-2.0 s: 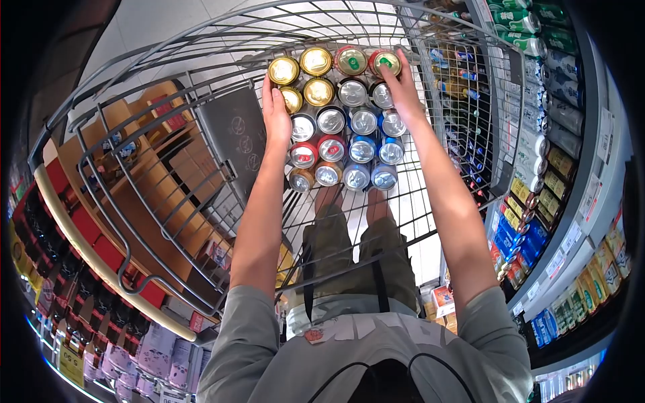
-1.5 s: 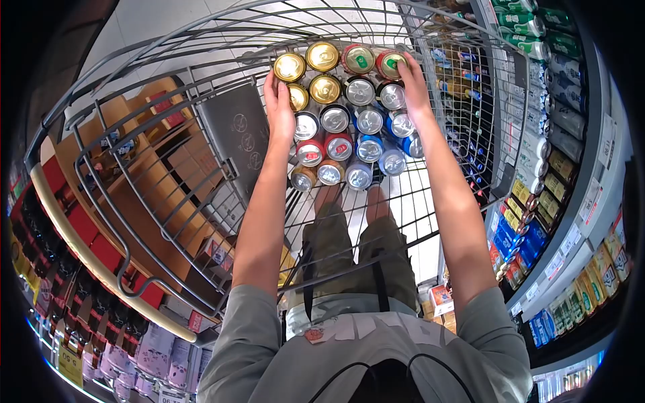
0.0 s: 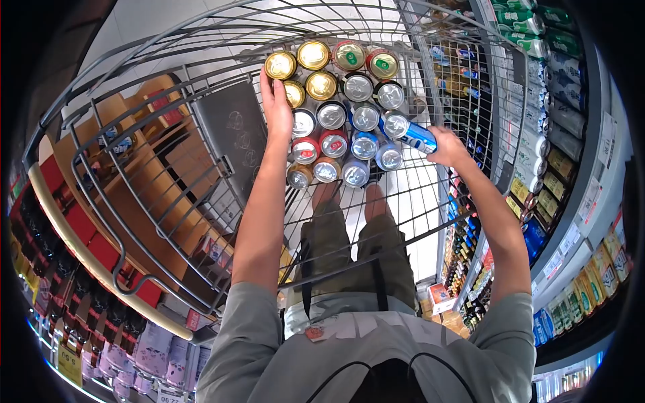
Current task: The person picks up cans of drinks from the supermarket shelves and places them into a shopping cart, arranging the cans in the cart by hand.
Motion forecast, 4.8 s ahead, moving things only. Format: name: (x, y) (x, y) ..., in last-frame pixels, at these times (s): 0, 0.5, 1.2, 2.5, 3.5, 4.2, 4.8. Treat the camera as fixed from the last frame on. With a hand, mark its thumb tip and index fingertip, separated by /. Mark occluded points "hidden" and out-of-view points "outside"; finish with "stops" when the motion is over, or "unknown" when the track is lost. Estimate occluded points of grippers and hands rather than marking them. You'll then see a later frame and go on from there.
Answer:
tall blue can with silver top: (393, 125) (393, 125) (393, 125) (402, 119) (394, 123) (402, 126) (414, 125)
tall blue can with silver top: (419, 138) (412, 142) (396, 149) (397, 145) (390, 151) (392, 152) (396, 147)
small pale blue can: (389, 157) (389, 157) (375, 173) (373, 173) (382, 180) (406, 197) (417, 195)
small bronze can: (299, 176) (299, 176) (299, 176) (299, 176) (299, 176) (300, 178) (314, 176)
left hand: (277, 78)/(266, 66) (278, 78)/(266, 67) (277, 79)/(265, 67) (279, 81)/(263, 68) (278, 79)/(264, 69) (296, 169)/(284, 157) (315, 174)/(291, 150)
right hand: (431, 155)/(427, 130) (412, 158)/(418, 140) (373, 165)/(414, 128) (381, 160)/(417, 123) (387, 170)/(409, 122) (388, 168)/(409, 123) (393, 166)/(409, 124)

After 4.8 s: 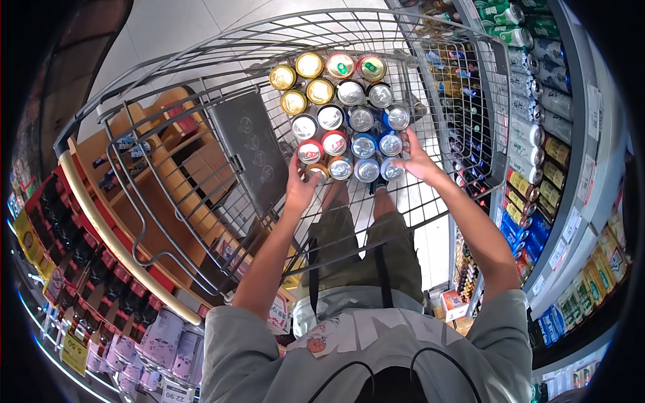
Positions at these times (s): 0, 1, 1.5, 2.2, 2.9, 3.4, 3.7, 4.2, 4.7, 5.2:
tall blue can with silver top: (396, 118) (384, 123) (382, 126) (389, 105) stops
small pale blue can: (391, 169) (384, 174) (381, 176) (380, 168) (379, 162) (379, 162) (381, 162) (372, 157) (371, 162) (371, 162)
left hand: (319, 173)/(297, 152) (323, 177)/(296, 146) (325, 176)/(292, 148) (330, 172)/(315, 162) (330, 177)/(315, 161) (327, 178)/(308, 166) (329, 178)/(301, 157) (328, 177)/(296, 148) (310, 188)/(296, 171) (360, 184)/(374, 165)
right hand: (390, 163)/(403, 124) (389, 166)/(401, 125) (389, 166)/(404, 119) (382, 172)/(384, 164) (378, 169)/(385, 160) (385, 178)/(398, 164) (388, 180)/(403, 159) (389, 175)/(411, 125) (385, 152)/(397, 114) (390, 154)/(395, 126)

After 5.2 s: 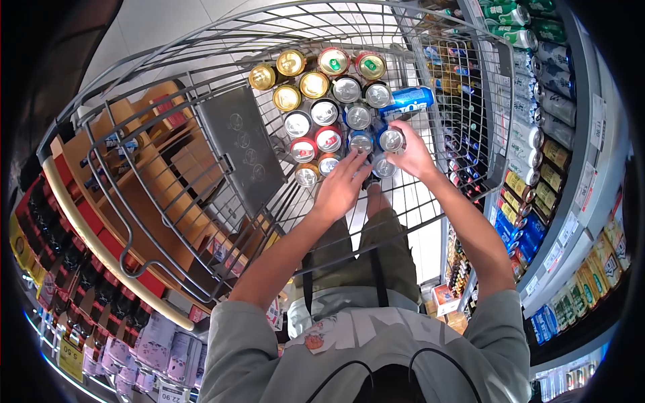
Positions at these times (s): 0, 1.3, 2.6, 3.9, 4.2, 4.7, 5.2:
tall blue can with silver top: (408, 101) (403, 111) (382, 124) hidden hidden hidden hidden
tall blue can with silver top: (390, 139) (382, 143) (377, 152) hidden hidden hidden hidden
left hand: (355, 184)/(370, 164) (382, 188)/(392, 161) (268, 114)/(258, 103) (430, 333)/(432, 331) (447, 354)/(448, 351) (452, 351)/(452, 348) (475, 332)/(476, 329)
right hand: (386, 153)/(392, 124) (413, 130)/(411, 101) (425, 105)/(418, 102) (426, 345)/(428, 343) (423, 347)/(425, 345) (440, 339)/(441, 337) (487, 331)/(488, 327)

